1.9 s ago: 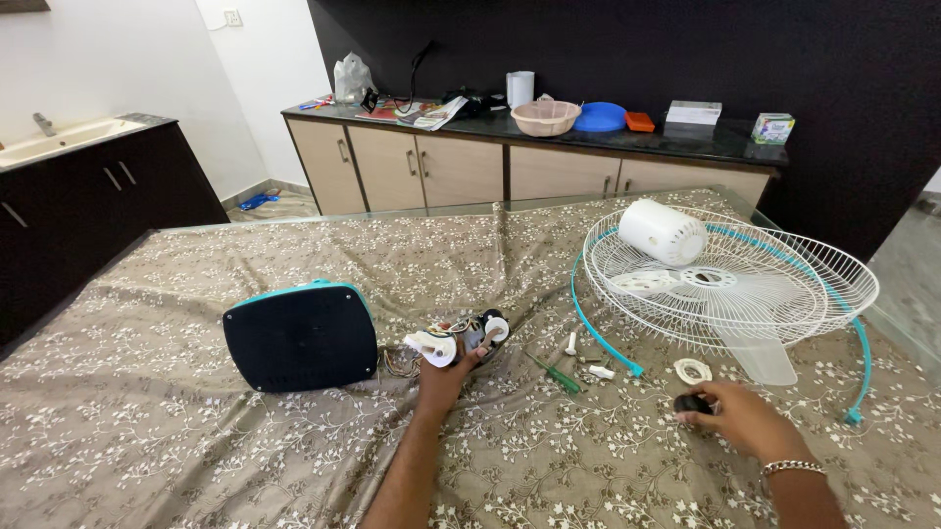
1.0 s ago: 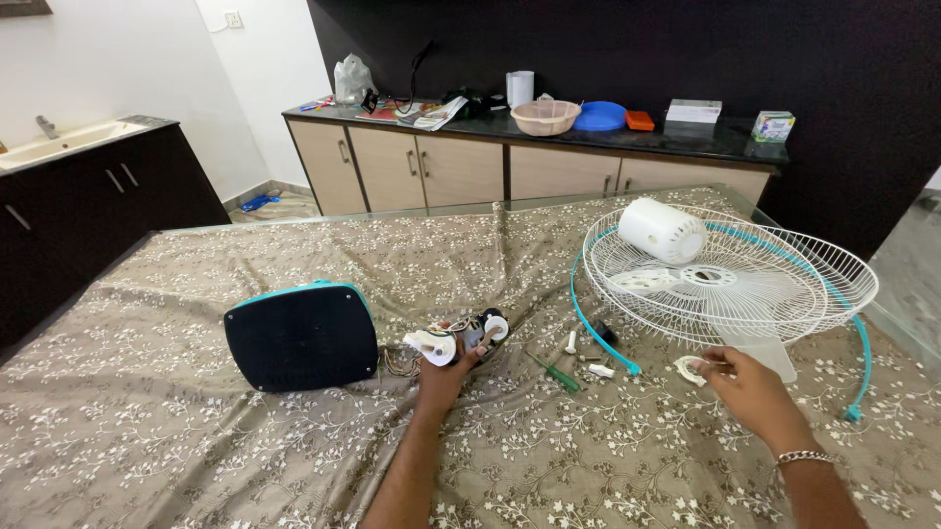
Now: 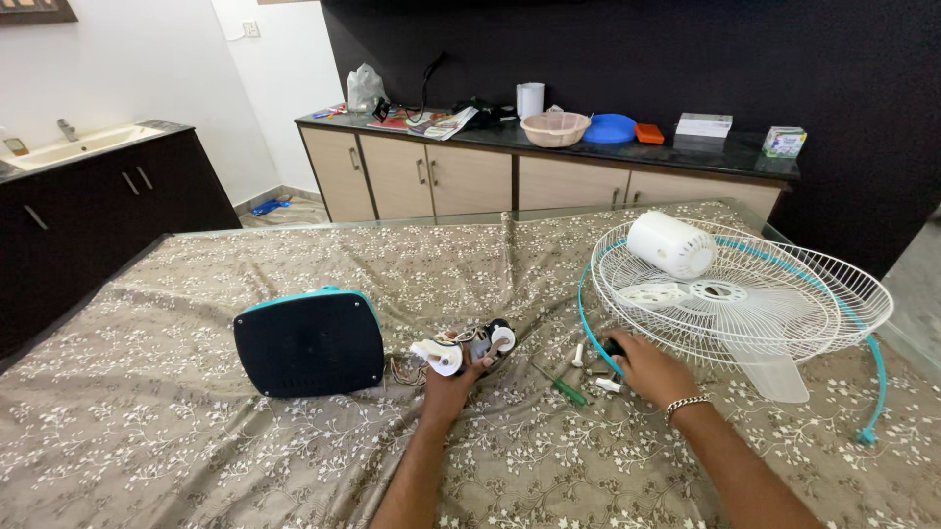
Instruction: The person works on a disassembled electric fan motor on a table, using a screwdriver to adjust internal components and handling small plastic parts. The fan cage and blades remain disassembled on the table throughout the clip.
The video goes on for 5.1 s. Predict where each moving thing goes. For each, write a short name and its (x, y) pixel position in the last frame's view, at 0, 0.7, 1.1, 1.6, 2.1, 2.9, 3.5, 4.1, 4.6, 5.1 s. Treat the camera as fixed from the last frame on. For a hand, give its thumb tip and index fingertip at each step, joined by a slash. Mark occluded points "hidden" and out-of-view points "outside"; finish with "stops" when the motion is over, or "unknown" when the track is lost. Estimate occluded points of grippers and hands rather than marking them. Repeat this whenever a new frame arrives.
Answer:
black round blade knob: (613, 348) (646, 405) (635, 405) (635, 405) (635, 405) (632, 408) hidden hidden hidden (666, 390)
white plastic ring nut: hidden hidden hidden hidden (669, 383) hidden hidden (697, 396) stops
left hand: (487, 361)/(465, 359) (484, 362)/(461, 344) (486, 359)/(461, 341) (485, 358)/(464, 349) (485, 357)/(464, 348) (486, 359)/(463, 337) (483, 356)/(462, 340) (487, 357)/(466, 354) (486, 360)/(466, 359) (486, 360)/(464, 362)
right hand: (618, 361)/(613, 340) (641, 390)/(644, 392) (637, 372)/(627, 371) (641, 364)/(634, 366) (671, 395)/(664, 385) (603, 384)/(620, 378) (630, 374)/(624, 368) (607, 374)/(595, 359) (614, 365)/(606, 364) (595, 369)/(582, 351)

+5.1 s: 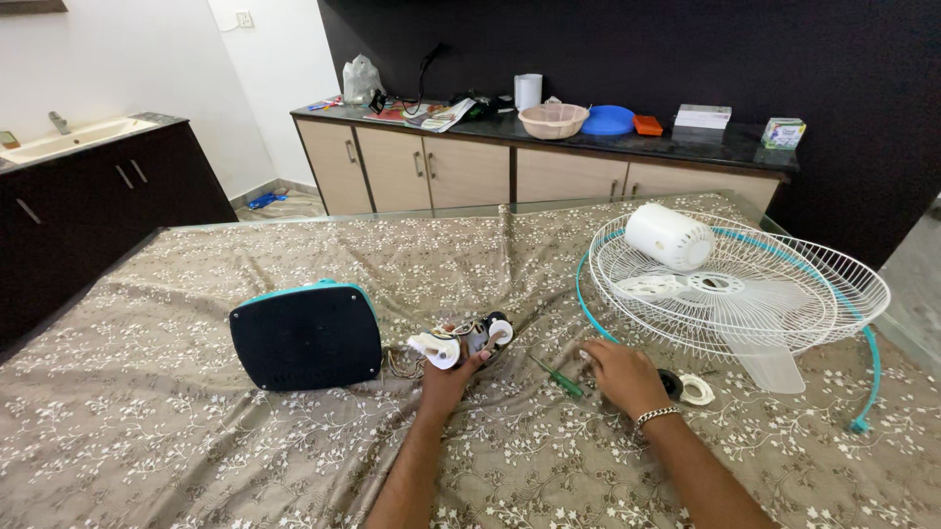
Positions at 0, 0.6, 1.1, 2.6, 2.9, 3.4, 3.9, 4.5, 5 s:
fan motor assembly with white bracket: (470, 338) (472, 337) (473, 338) (481, 339) (485, 339) (430, 310) (429, 296) (465, 316) (499, 329)
left hand: (485, 354)/(463, 357) (484, 354)/(457, 329) (488, 353)/(465, 342) (497, 358)/(475, 356) (502, 355)/(484, 358) (451, 317)/(421, 315) (448, 303)/(429, 315) (484, 325)/(466, 336) (517, 340)/(494, 340)
right hand: (594, 363)/(582, 345) (590, 397)/(582, 375) (611, 366)/(595, 355) (550, 368)/(550, 348) (552, 376)/(554, 339) (518, 383)/(515, 345) (508, 386)/(506, 378) (527, 346)/(523, 325) (577, 344)/(569, 320)

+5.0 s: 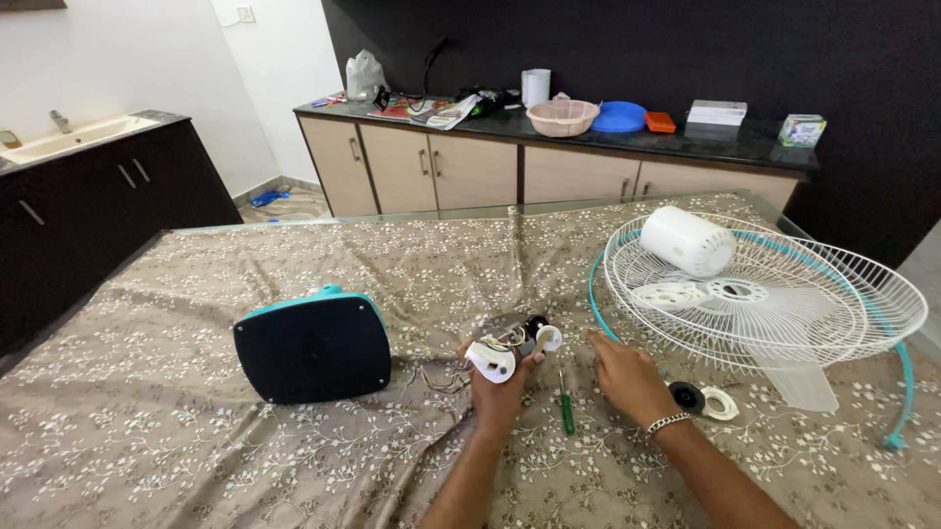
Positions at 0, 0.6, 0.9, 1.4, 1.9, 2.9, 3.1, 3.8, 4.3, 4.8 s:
fan motor assembly with white bracket: (518, 345) (510, 353) (506, 360) (505, 357) (504, 355) (495, 354) stops
teal fan guard rim: (767, 244) (767, 244) (767, 244) (767, 244) (767, 244) (785, 253) stops
left hand: (536, 357)/(512, 356) (529, 372)/(503, 358) (527, 379)/(501, 369) (518, 378)/(498, 368) (519, 376)/(500, 368) (512, 369)/(497, 363) (512, 369)/(497, 366) (510, 367)/(493, 363) stops
right hand: (600, 361)/(591, 334) (657, 371)/(643, 355) (664, 382)/(651, 382) (647, 394)/(643, 384) (663, 383)/(649, 372) (650, 397)/(640, 384) (657, 395)/(646, 378) (657, 386)/(649, 373) (687, 377)/(683, 372) (682, 392)/(672, 381)

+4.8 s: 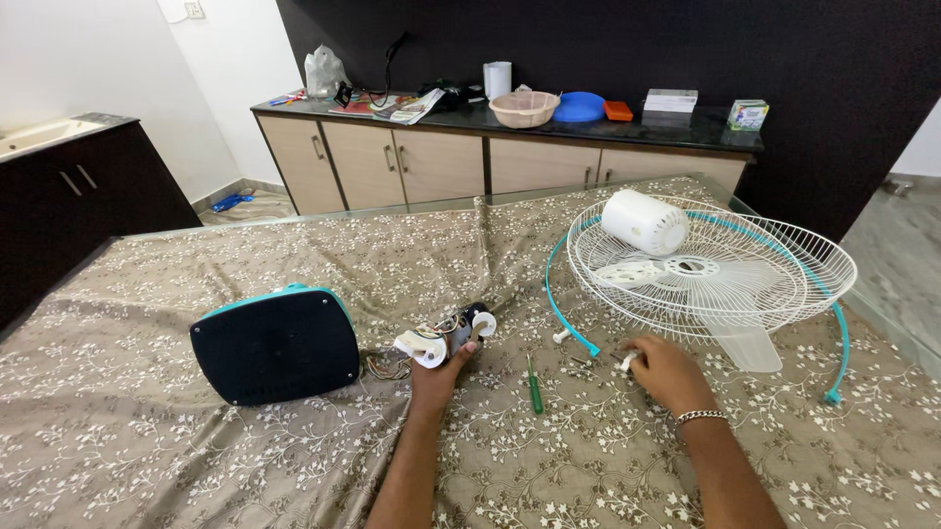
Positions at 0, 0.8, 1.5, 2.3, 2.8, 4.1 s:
right hand: (633, 358)/(625, 348) (607, 345)/(629, 324) (604, 327)/(613, 321) (611, 348)/(618, 329) (535, 362)/(542, 340) (587, 361)/(589, 355)

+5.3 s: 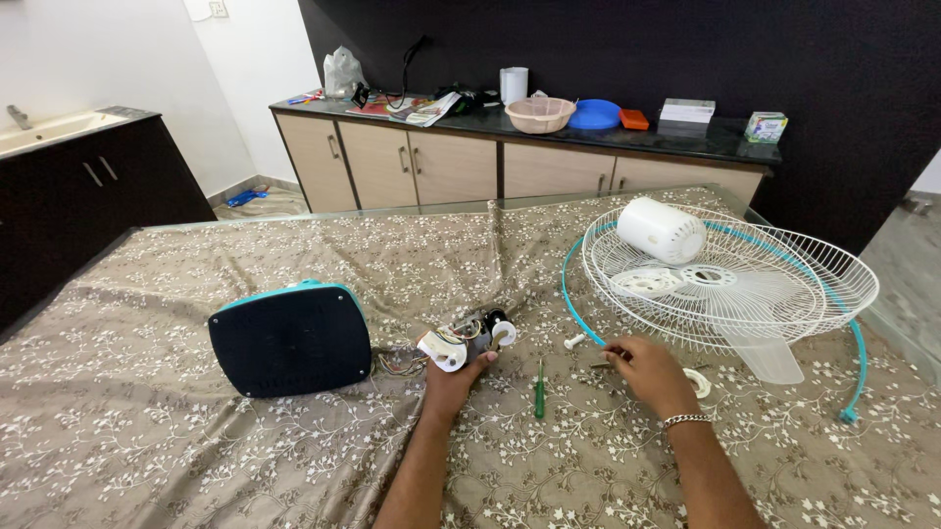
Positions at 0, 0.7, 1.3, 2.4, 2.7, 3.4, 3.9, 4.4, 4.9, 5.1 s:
fan motor assembly with white bracket: (475, 338) (475, 341) (480, 343) (482, 356) (473, 355) (467, 357) (468, 356) (472, 350) stops
left hand: (492, 357)/(473, 343) (495, 364)/(471, 344) (501, 369)/(466, 339) (481, 349)/(463, 347) (458, 337)/(432, 338) (447, 332)/(427, 337) (446, 330)/(422, 331) (445, 334)/(456, 343) (449, 337)/(455, 341) (460, 338)/(458, 334)
right hand: (604, 355)/(604, 348) (539, 392)/(538, 373) (526, 395)/(511, 358) (518, 388)/(524, 367) (518, 396)/(524, 381) (515, 406)/(511, 375) (512, 412)/(508, 364) (509, 408)/(511, 358) (511, 410)/(517, 359) (511, 407)/(520, 356)

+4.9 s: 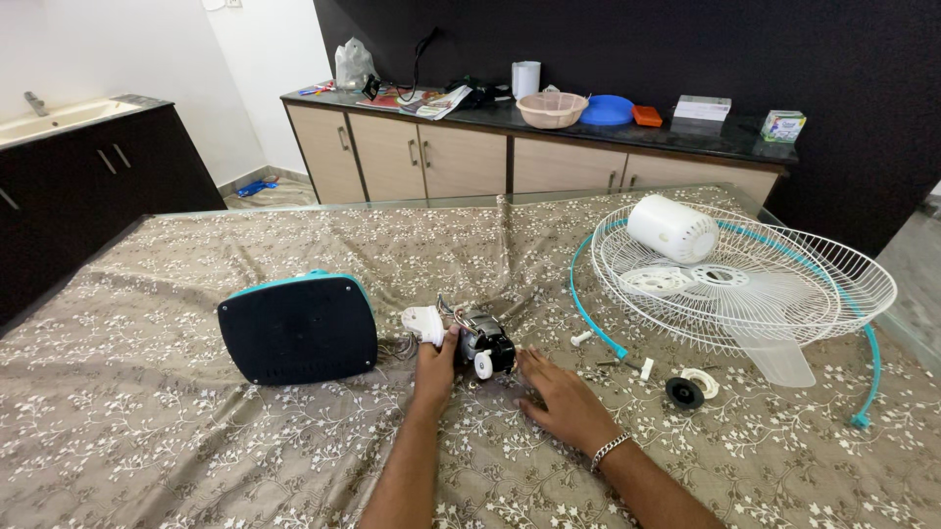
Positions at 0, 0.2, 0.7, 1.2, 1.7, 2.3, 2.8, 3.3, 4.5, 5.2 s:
green-handled screwdriver: hidden hidden (539, 368) (565, 377) stops
left hand: (453, 328)/(459, 333) (464, 330)/(462, 326) (485, 342)/(460, 330) (484, 338)/(460, 335) (482, 337)/(458, 338) (481, 337)/(460, 335) (482, 338)/(455, 331) (490, 339)/(451, 320) (466, 342)/(418, 324) (434, 331)/(411, 320)
right hand: (514, 403)/(521, 352) (513, 400)/(524, 349) (520, 382)/(534, 355) (493, 410)/(483, 372) (504, 423)/(483, 414) (616, 321)/(616, 316) (597, 327)/(600, 320) (508, 378)/(517, 336) (537, 370)/(540, 338) (583, 358)/(569, 341)

